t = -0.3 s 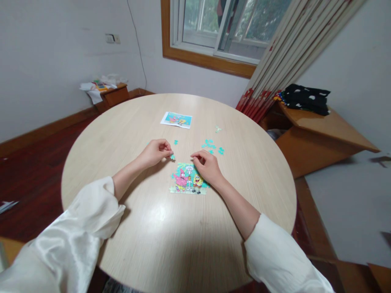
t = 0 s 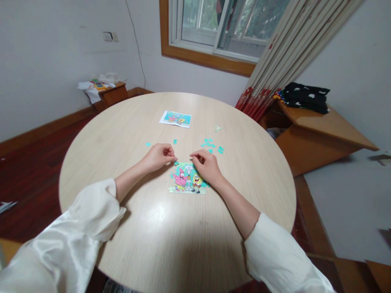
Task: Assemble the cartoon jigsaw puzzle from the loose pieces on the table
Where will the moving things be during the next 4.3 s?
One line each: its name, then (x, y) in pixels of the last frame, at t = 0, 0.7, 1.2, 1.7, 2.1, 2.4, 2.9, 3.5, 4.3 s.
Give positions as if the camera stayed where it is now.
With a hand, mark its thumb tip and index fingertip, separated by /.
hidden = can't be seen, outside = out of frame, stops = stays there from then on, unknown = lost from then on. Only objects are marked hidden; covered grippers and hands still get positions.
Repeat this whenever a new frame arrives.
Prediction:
teal puzzle piece: (175, 163) (175, 165) (176, 165) (176, 166) (176, 166) (176, 166) (176, 163) (174, 170) (165, 154)
left hand: (177, 160)/(172, 158) (175, 161)/(168, 160) (176, 161)/(169, 160) (173, 163)/(168, 165) (174, 163)/(170, 167) (173, 163)/(170, 167) (176, 159)/(169, 156) (171, 167)/(175, 170) (162, 153)/(167, 154)
right hand: (193, 157)/(189, 159) (194, 157)/(189, 159) (186, 168)/(183, 169) stops

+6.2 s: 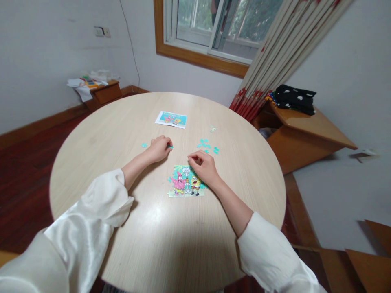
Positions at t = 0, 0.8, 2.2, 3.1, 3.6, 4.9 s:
teal puzzle piece: (170, 148) (171, 178) (173, 184) (172, 182) (174, 179) (174, 179)
left hand: (170, 148)/(171, 148) (172, 175)/(172, 173) (172, 185)/(172, 184) (173, 183)/(166, 180) (172, 182)/(160, 176) (152, 141)/(151, 144)
right hand: (190, 159)/(188, 161) (190, 159)/(187, 161) (189, 159)/(187, 161) (190, 157)/(188, 159) (202, 150)/(200, 151) (219, 138)/(214, 132)

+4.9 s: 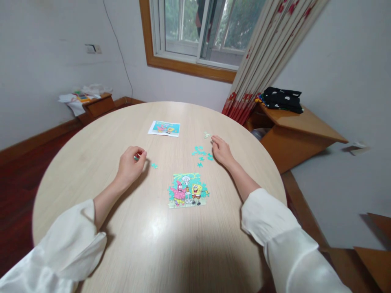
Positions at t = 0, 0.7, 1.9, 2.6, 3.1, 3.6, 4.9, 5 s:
pale green puzzle piece: hidden hidden hidden (224, 210) (207, 199) (205, 201) (202, 201) (202, 201)
left hand: (145, 153)/(144, 156) (138, 150)/(138, 154) (162, 165)/(163, 167) (192, 221)/(200, 200) (192, 219)/(201, 203) stops
right hand: (213, 143)/(208, 138) (219, 146)/(217, 141) (231, 204)/(224, 200) (226, 212)/(226, 214) (207, 200)/(207, 197) (208, 200)/(206, 202) (231, 200)/(231, 200) (230, 201)/(230, 201)

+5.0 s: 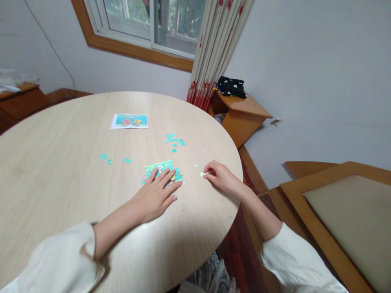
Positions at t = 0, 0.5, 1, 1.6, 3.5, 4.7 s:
pale green puzzle piece: (202, 174) (192, 178) (186, 178) (197, 178) (202, 177) (202, 177)
teal puzzle piece: hidden hidden hidden hidden (181, 141) (145, 168)
left hand: (177, 196)/(181, 184) (177, 199)/(183, 185) (177, 200)/(183, 185) (178, 199)/(183, 185) (107, 146)/(104, 155) (119, 147)/(118, 152)
right hand: (205, 175)/(205, 175) (192, 177)/(190, 176) (186, 175)/(188, 176) (197, 176)/(196, 178) (181, 141)/(180, 141) (139, 164)/(143, 163)

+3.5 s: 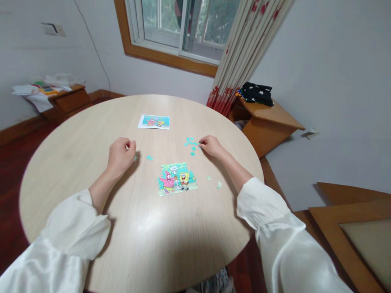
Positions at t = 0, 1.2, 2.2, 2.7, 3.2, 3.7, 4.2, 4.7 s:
teal puzzle piece: (199, 145) (165, 167) (160, 171) (160, 173) (160, 172) (160, 169) (162, 160) (192, 172)
left hand: (134, 142)/(131, 150) (144, 145)/(143, 149) (159, 170)/(157, 169) (158, 173)/(157, 170) (157, 173)/(157, 170) (155, 171)/(162, 169) (161, 163)/(158, 162) (176, 176)/(179, 176)
right hand: (199, 144)/(198, 145) (160, 163)/(163, 161) (159, 171)/(159, 170) (161, 172)/(159, 172) (161, 171)/(158, 170) (166, 163)/(160, 164) (164, 159)/(164, 158) (191, 169)/(193, 171)

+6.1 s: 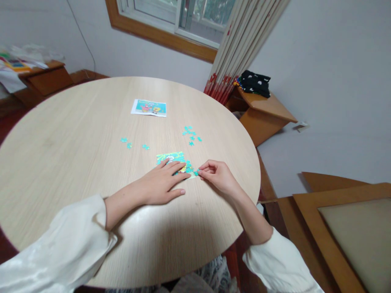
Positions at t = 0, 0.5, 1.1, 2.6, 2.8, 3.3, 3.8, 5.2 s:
teal puzzle piece: (196, 173) (195, 172) (198, 170) (192, 167) stops
left hand: (185, 192)/(190, 177) (184, 192)/(191, 177) (184, 190)/(191, 177) (184, 191)/(191, 178) (184, 191)/(191, 178) (184, 188)/(190, 178) (186, 181)/(189, 171) (184, 182)/(189, 170)
right hand: (194, 172)/(199, 171) (196, 171)/(195, 171) (200, 169)/(197, 168) (194, 164)/(188, 164) (193, 165)/(188, 166) (210, 160)/(206, 161) (211, 171)/(208, 165) (222, 171)/(216, 170)

